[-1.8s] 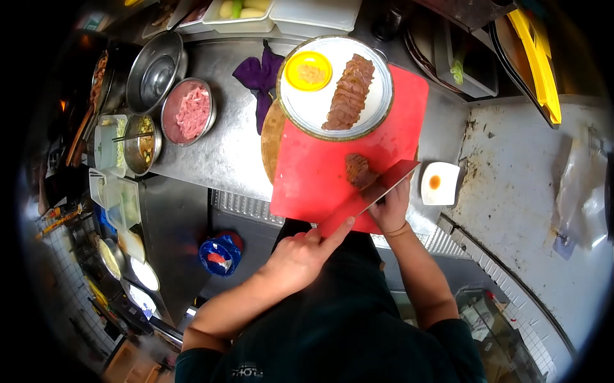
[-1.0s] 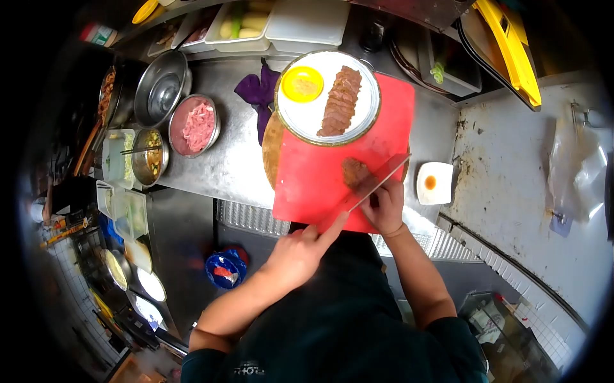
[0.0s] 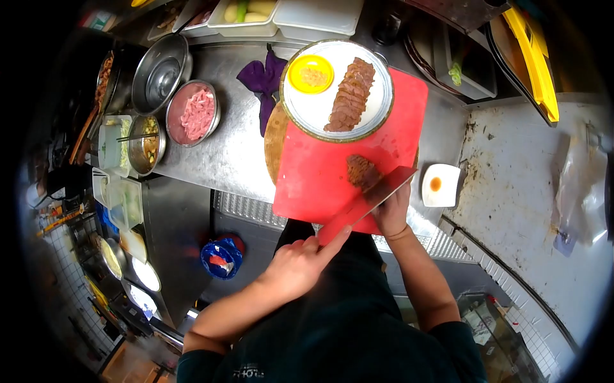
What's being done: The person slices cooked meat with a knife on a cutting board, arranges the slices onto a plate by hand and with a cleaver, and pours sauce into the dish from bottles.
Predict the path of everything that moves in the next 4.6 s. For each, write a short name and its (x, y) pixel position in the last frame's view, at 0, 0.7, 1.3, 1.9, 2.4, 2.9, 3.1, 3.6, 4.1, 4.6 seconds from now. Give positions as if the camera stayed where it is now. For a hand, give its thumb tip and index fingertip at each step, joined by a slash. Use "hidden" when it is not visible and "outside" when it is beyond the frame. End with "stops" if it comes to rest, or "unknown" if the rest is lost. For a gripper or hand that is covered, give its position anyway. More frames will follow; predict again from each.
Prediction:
steel cleaver with wooden handle: (366, 204) (384, 177) (364, 212) (366, 208) (365, 206) (377, 193) (366, 201) (373, 198) stops
left hand: (311, 260)/(343, 227) (330, 227)/(360, 195) (303, 269)/(335, 238) (309, 263)/(341, 233) (308, 260)/(341, 231) (323, 244)/(355, 212) (310, 256)/(343, 222) (314, 254)/(348, 220) (310, 262)/(345, 230) (314, 256)/(349, 223)
right hand: (365, 190)/(375, 174) (372, 194)/(379, 186) (366, 197)/(374, 187) (365, 196)/(374, 180) (366, 195)/(374, 181) (369, 194)/(374, 185) (371, 197)/(375, 189) (372, 197)/(377, 190) (368, 196)/(374, 185) (369, 194)/(376, 182)

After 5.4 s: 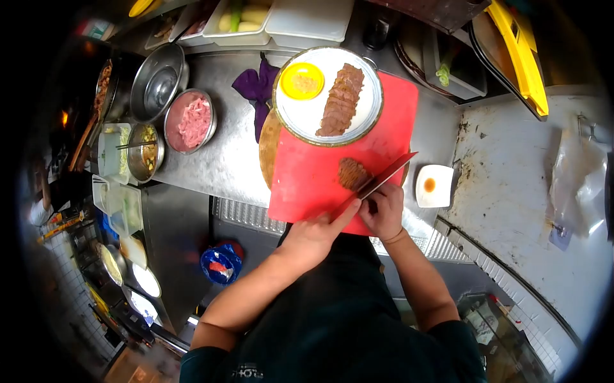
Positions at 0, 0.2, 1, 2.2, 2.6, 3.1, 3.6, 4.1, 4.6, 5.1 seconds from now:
steel cleaver with wooden handle: (378, 182) (361, 190) (309, 199) (328, 204) (322, 205) (304, 204) (324, 206) (324, 203) (325, 207) (331, 197)
main portion of cooked brown meat: (353, 174) (354, 175) (352, 171) (357, 207) (364, 221) (398, 273) stops
small end piece of cooked meat: hidden (370, 194) hidden (437, 192) stops
left hand: (325, 231)/(353, 201) (304, 242)/(329, 210) (290, 268)/(290, 241) (310, 265)/(305, 235) (311, 264)/(306, 237) (307, 288)/(296, 254) (307, 269)/(315, 242) (303, 265)/(313, 240) (306, 270)/(314, 247) (325, 273)/(318, 236)
right hand: (364, 200)/(369, 193) (365, 203)/(370, 195) (421, 183)/(432, 173) (345, 194)/(364, 170) (350, 193)/(364, 173) (357, 197)/(373, 176) (357, 203)/(380, 176) (355, 209)/(379, 181) (368, 216)/(388, 183) (362, 208)/(364, 175)

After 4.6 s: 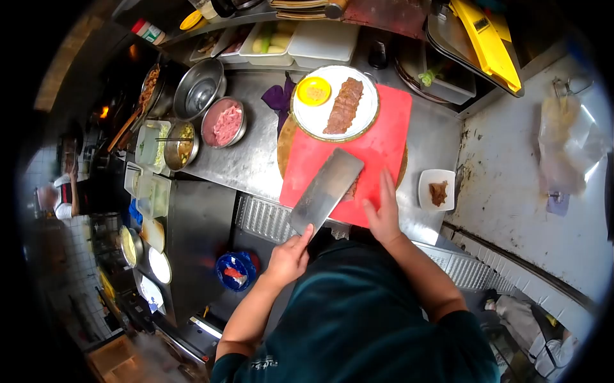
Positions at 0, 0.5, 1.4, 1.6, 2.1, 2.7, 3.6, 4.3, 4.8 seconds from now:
steel cleaver with wooden handle: (326, 191) (331, 183) (329, 190) (329, 195) (329, 196) (330, 199) (306, 194) (328, 189) (338, 110)
main portion of cooked brown meat: (351, 189) (351, 189) (351, 189) (351, 189) (351, 189) (351, 189) (333, 182) (334, 178) (351, 101)
left hand: (305, 251)/(312, 224) (322, 254)/(318, 218) (307, 251)/(315, 223) (306, 253)/(314, 225) (308, 251)/(314, 227) (308, 253)/(315, 228) (289, 246)/(296, 228) (306, 238)/(316, 221) (315, 155)/(322, 144)
right hand: (363, 200)/(381, 170) (358, 191)/(364, 169) (350, 202)/(376, 171) (352, 205)/(377, 174) (351, 207)/(376, 176) (351, 208)/(376, 178) (339, 197)/(350, 166) (342, 198)/(354, 165) (354, 120)/(364, 92)

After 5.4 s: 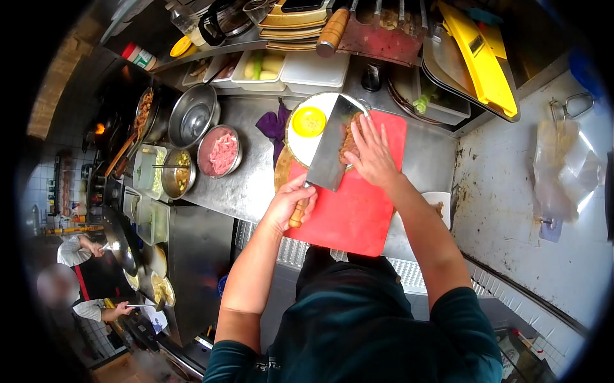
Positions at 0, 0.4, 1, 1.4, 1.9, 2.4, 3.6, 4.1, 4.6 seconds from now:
steel cleaver with wooden handle: (334, 143) (332, 141) (324, 135) (294, 151) (290, 192) (343, 214) (339, 211) stops
left hand: (314, 188)/(320, 177) (314, 186)/(320, 174) (306, 187)/(310, 169) (281, 213)/(284, 192) (281, 258)/(281, 237) (302, 254)/(314, 239) (292, 163)/(291, 155) (308, 234)/(305, 229) (310, 246)/(309, 237)
right hand: (346, 154)/(353, 123) (346, 154)/(351, 125) (347, 153)/(355, 124) (360, 162)/(365, 153) (351, 167)/(354, 160) (400, 186)/(406, 172) (399, 253)/(414, 242) (385, 203)/(388, 198) (349, 172)/(346, 163)

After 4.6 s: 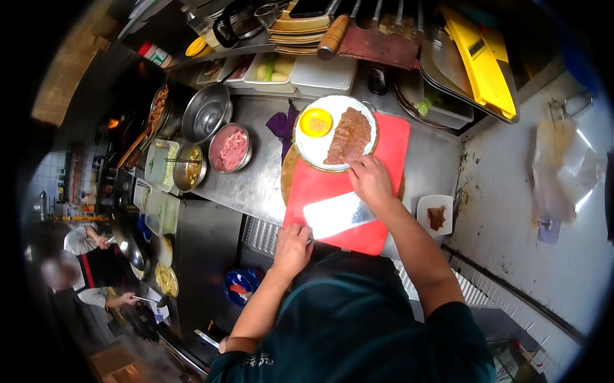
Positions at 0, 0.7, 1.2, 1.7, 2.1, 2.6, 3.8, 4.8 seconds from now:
dark sauce bottle: hidden hidden (387, 66) (375, 86) (372, 115) (300, 173) (271, 105) (275, 104)
left hand: (311, 241)/(311, 232) (302, 229)/(304, 219) (298, 228)/(299, 222) (299, 228)/(299, 219) (302, 228)/(292, 203) (315, 203)/(297, 166) (280, 112)/(281, 103) (281, 113)/(282, 106)
right hand: (352, 170)/(349, 162) (361, 173)/(363, 164) (381, 65)/(393, 56) (372, 89)/(376, 75) (374, 132)/(370, 110) (332, 208)/(342, 169) (413, 242)/(423, 226) (416, 243)/(426, 228)

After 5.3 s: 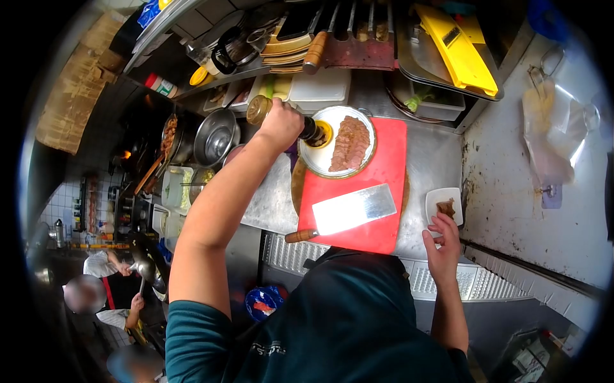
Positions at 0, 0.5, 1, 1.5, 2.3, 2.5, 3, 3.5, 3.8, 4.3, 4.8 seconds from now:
dark sauce bottle: (283, 120) (276, 121) (271, 121) (271, 142) (362, 219) (370, 220) (363, 112) (372, 92) hidden hidden hidden
left hand: (289, 128)/(288, 123) (282, 128)/(280, 124) (281, 129)/(280, 124) (268, 152)/(264, 137) (350, 216)/(364, 193) (361, 221)/(369, 188) (284, 225)/(275, 205) (277, 234)/(271, 220) (292, 226)/(287, 210) (310, 239)/(310, 219) (308, 239)/(305, 222)
right hand: (424, 234)/(432, 218) (425, 235)/(433, 219) (422, 233)/(429, 217) (420, 233)/(428, 218) (373, 225)/(366, 206) (379, 230)/(375, 214) (364, 113)/(361, 91) (362, 83)/(383, 81) (363, 90)/(381, 76) (428, 129)/(439, 107) unknown

